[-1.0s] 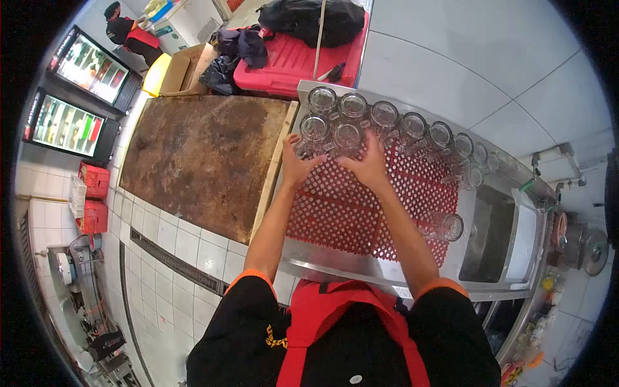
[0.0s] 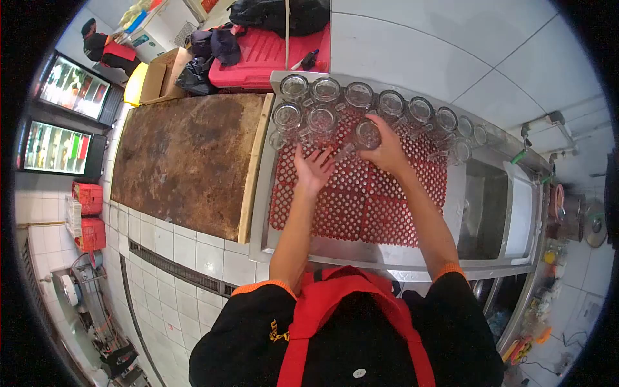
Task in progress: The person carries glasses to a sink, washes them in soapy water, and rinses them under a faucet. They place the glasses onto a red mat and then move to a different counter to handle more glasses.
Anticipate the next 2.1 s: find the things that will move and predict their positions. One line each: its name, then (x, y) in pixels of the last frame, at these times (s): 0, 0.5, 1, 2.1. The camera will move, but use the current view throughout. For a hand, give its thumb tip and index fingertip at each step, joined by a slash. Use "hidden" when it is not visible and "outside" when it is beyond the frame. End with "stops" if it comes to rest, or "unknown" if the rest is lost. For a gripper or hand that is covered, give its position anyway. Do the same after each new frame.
clear glass mug: (365, 135) (354, 129) hidden hidden
left hand: (292, 147)/(314, 150) (284, 126)/(311, 125) (368, 202)/(374, 204) (557, 248)/(557, 241)
right hand: (363, 151)/(369, 115) (339, 141)/(371, 129) (398, 264)/(417, 239) (545, 299)/(546, 298)

